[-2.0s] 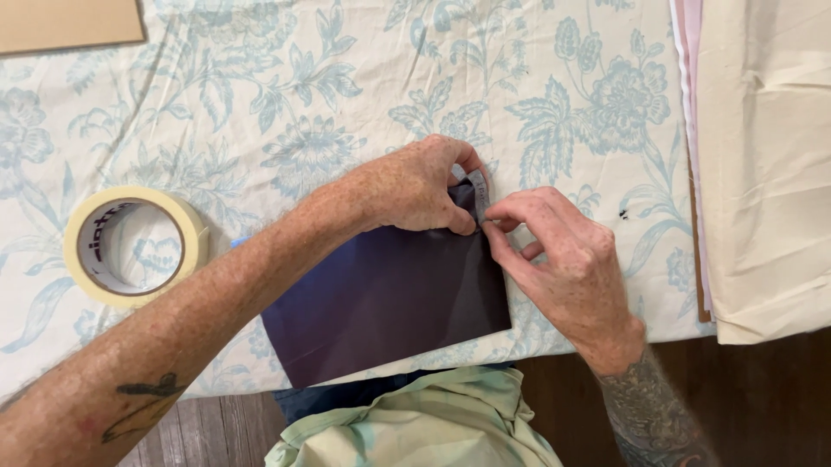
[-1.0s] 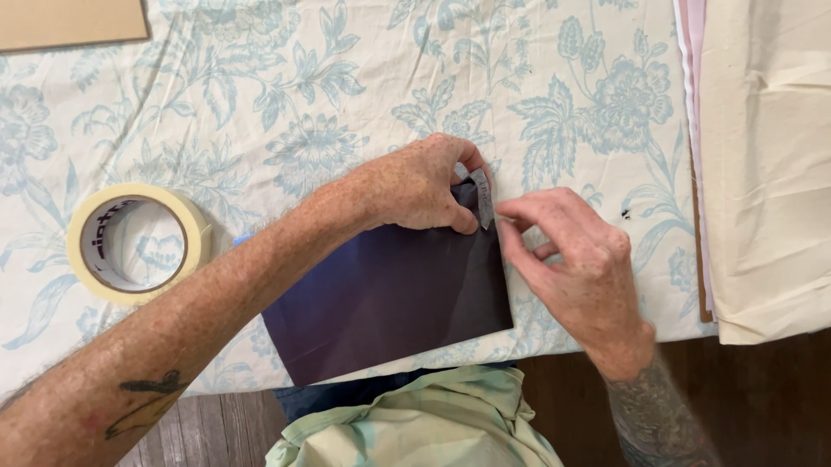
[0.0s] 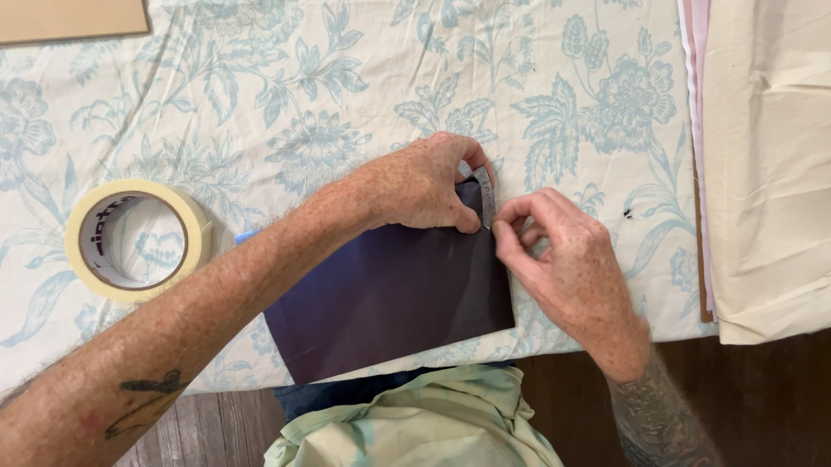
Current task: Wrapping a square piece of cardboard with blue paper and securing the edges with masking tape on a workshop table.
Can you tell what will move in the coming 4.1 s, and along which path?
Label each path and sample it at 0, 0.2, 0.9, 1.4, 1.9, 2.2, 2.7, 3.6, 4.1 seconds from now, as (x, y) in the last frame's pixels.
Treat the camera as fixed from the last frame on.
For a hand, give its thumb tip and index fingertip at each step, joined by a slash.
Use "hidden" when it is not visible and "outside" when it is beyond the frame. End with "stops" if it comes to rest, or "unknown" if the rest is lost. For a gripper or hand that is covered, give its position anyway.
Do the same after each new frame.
left hand: (470, 226)/(485, 187) (471, 220)/(489, 177) (480, 270)/(472, 238) (479, 270)/(475, 236) (462, 269)/(478, 228) (462, 273)/(479, 231) stops
right hand: (503, 223)/(502, 229) (513, 225)/(501, 224) (490, 226)/(488, 224) (490, 222)/(494, 227) (488, 224)/(487, 218) (488, 218)/(487, 216) (484, 217)/(488, 207) (488, 211)/(495, 210) (487, 211)/(497, 209)

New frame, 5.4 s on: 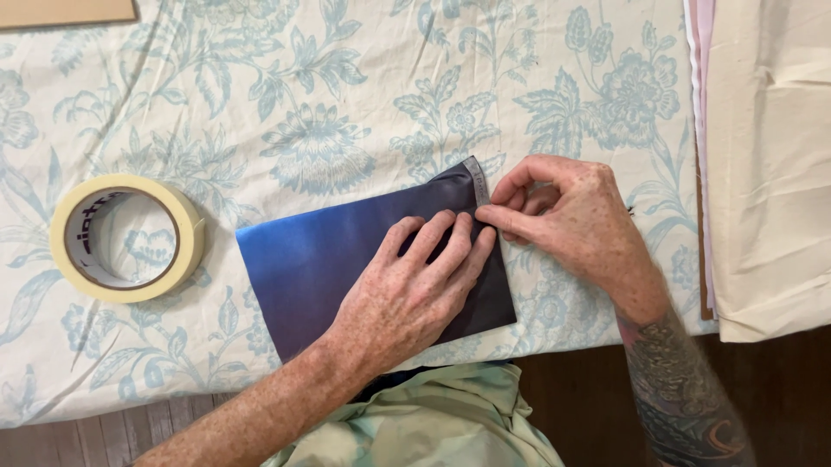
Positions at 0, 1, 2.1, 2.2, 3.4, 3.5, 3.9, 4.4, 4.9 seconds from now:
right hand: (478, 212)/(492, 207) (481, 211)/(502, 206) (487, 215)/(494, 215) (487, 215)/(495, 216) (503, 203)/(496, 199) (491, 219)/(488, 203) (491, 209)/(494, 210) (493, 205)/(502, 212) (496, 199)/(508, 208)

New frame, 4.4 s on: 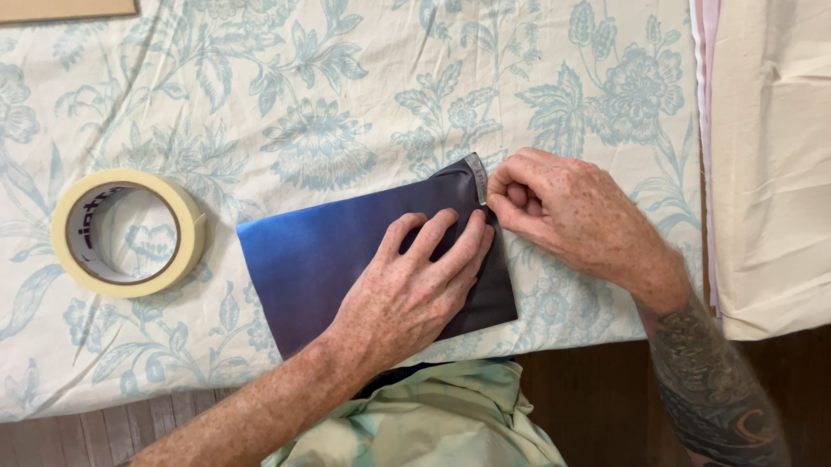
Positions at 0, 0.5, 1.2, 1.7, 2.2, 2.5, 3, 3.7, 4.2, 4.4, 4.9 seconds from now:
right hand: (493, 201)/(502, 208) (496, 196)/(508, 205) (496, 191)/(511, 200) (498, 190)/(510, 199) (502, 181)/(492, 189) (483, 214)/(485, 194) (489, 196)/(494, 202) (494, 194)/(493, 199) (476, 204)/(479, 193) (482, 201)/(484, 193) (491, 210)/(488, 191)

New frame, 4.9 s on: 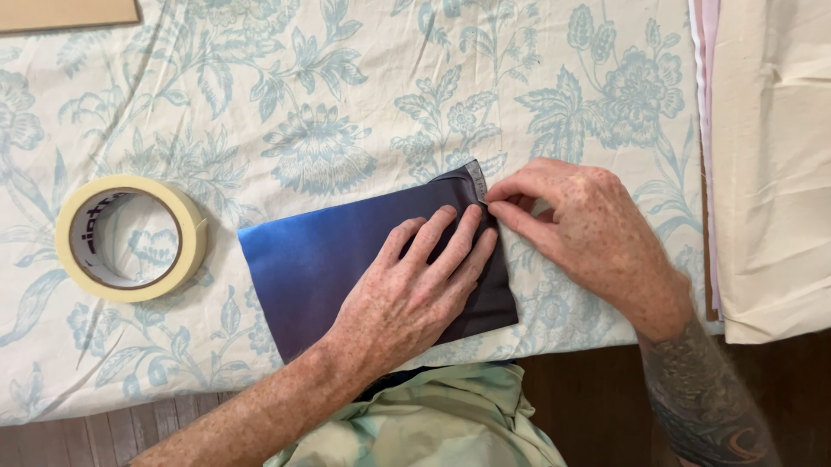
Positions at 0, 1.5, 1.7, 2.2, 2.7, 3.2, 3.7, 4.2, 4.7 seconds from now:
thin translucent printed strip: (478, 182) (481, 181) (482, 183) (482, 182) (483, 182) (483, 181) (484, 178) (485, 173) (487, 166)
left hand: (468, 277)/(488, 233) (475, 274)/(487, 215) stops
right hand: (491, 214)/(488, 195) (496, 190)/(496, 200) (496, 189)/(499, 198) (498, 186)/(507, 204) (501, 182)/(507, 196) (501, 178)/(505, 188) (506, 172)/(506, 186) (507, 162)/(507, 177) (513, 156)/(510, 169)

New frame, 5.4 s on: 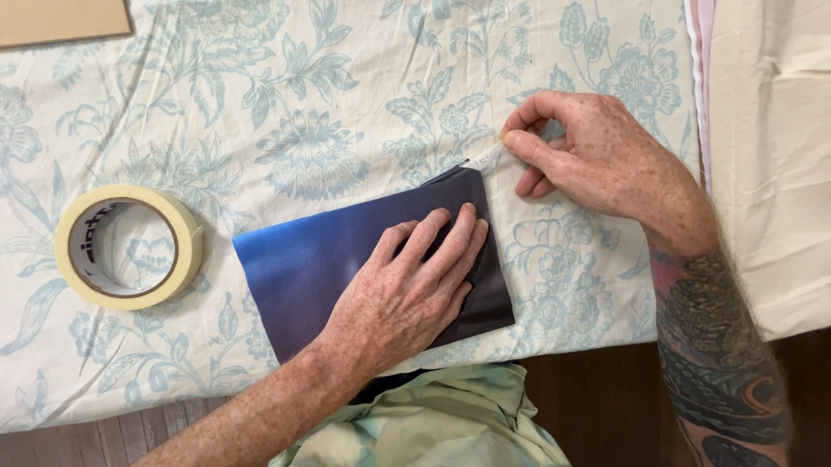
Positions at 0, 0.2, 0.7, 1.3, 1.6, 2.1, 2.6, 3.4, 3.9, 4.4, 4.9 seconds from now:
cardboard wrapped in blue paper: (379, 272) (379, 272) (378, 275) (380, 281) (393, 290) (393, 290) (393, 290) (393, 290) (393, 290) (386, 285) (409, 284)
thin translucent printed strip: (486, 152) (486, 150) (513, 123) (568, 155) (577, 216) (629, 265) (614, 271) (610, 265) stops
left hand: (471, 278)/(481, 221) (470, 278)/(481, 222) (471, 280)/(479, 223) (469, 222)/(480, 197) (538, 230)/(551, 174) (616, 234)/(597, 252) (592, 256)/(576, 254) (312, 288)/(275, 229) (338, 280)/(336, 221) (369, 225)/(350, 208) (426, 415)/(430, 374)
right hand: (505, 136)/(505, 150) (508, 135)/(508, 147) (533, 107)/(531, 116) (593, 153)/(563, 145) (613, 215)/(577, 195) (638, 283)/(638, 270) (645, 284)/(636, 273) (511, 292)/(532, 218) (480, 405)/(462, 374) (449, 423)/(422, 357) (533, 389)/(557, 274)

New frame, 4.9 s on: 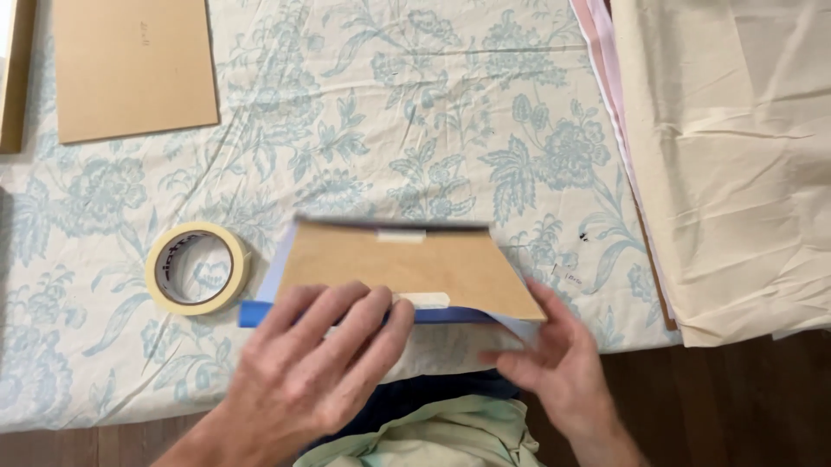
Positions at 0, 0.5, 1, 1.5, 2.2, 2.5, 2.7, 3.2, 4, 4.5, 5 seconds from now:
cardboard wrapped in blue paper: (396, 272) (385, 243) stops
roll of masking tape: (197, 269) (197, 269) (197, 269) (211, 257) (230, 280) (231, 283) (233, 283) (237, 288) (158, 246) (178, 244) (178, 244)
short piece of masking tape: hidden hidden hidden hidden hidden (284, 269) (300, 259) (310, 261) (388, 262) (430, 238) (428, 232)
left hand: (399, 328)/(403, 307) (368, 287)/(382, 288) (392, 327)/(379, 292) (270, 287)/(250, 249) (257, 312)/(252, 265) (271, 299)/(276, 247) (280, 275)/(290, 266) (291, 277)/(294, 279) (224, 238)/(219, 220) (387, 261)/(382, 241) (416, 233)/(413, 230)
right hand: (499, 362)/(519, 277) (465, 295)/(474, 290) (475, 306)/(478, 293) (449, 286)/(447, 268) (266, 266)/(266, 266) (298, 268)/(295, 265) (313, 270)/(322, 245) (294, 269)/(291, 244) (395, 276)/(389, 263) (436, 244)/(437, 218) (441, 235)/(445, 217)

